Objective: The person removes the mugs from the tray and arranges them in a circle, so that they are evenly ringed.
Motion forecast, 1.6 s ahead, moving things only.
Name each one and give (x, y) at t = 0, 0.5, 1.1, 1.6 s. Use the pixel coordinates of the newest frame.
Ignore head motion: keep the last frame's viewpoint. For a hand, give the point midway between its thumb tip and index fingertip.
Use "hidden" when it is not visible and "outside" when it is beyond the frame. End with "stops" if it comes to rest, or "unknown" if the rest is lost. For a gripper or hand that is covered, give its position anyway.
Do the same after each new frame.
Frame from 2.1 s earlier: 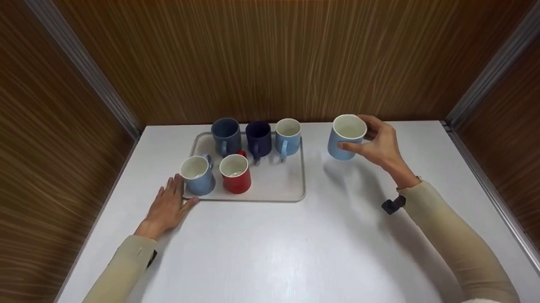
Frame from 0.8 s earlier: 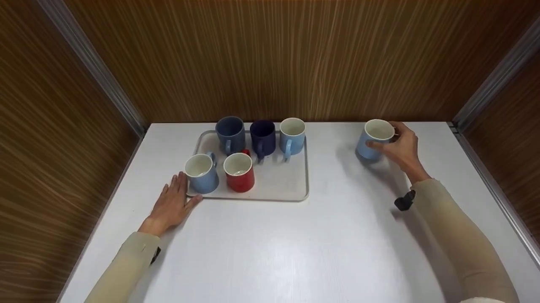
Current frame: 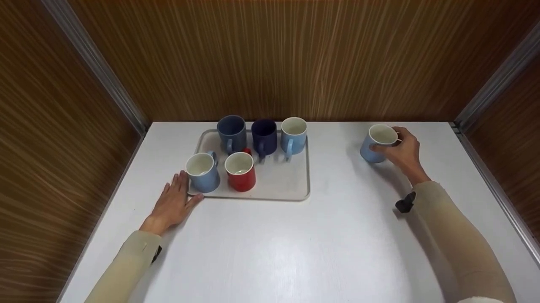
right hand: (385, 135) (385, 133) (362, 120) (304, 129)

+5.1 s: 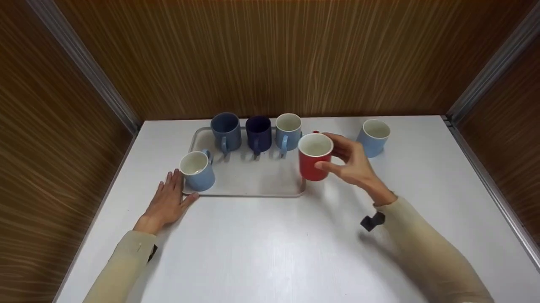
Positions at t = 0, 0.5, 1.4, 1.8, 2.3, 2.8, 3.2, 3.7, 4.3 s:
red mug: (315, 157) (359, 165) (396, 162) (400, 157) (403, 154) (403, 152) (402, 151) stops
right hand: (321, 147) (365, 153) (407, 149) (412, 145) (414, 142) (415, 142) (414, 143) (410, 144) (416, 131)

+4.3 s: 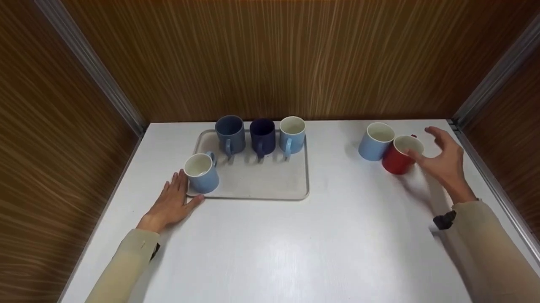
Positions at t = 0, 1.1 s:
right hand: (421, 135) (314, 118)

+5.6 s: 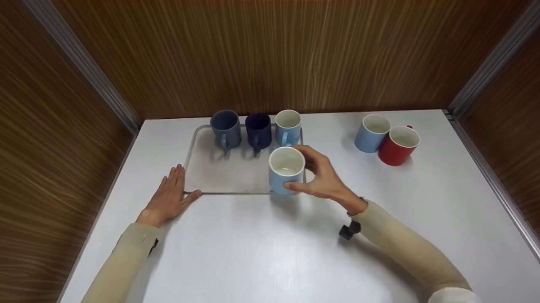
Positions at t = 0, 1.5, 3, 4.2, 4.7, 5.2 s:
light blue mug: (287, 170) (373, 173) (398, 170) stops
right hand: (290, 165) (378, 167) (408, 163) (413, 152) (373, 139) (325, 135)

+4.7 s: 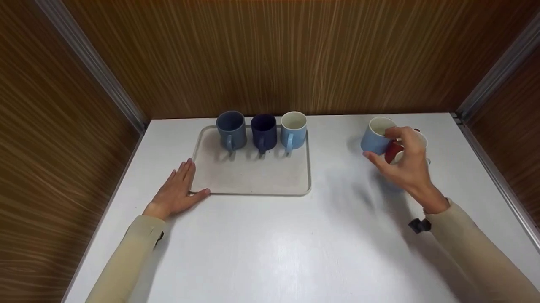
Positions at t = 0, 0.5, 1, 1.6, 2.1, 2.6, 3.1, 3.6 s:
light blue mug: (294, 130) (294, 130) (294, 130) (293, 130) (294, 130) (304, 127) (330, 134) (345, 141)
right hand: (380, 142) (331, 137) (303, 136) (296, 139) (292, 145) (311, 143) (340, 150) (358, 155)

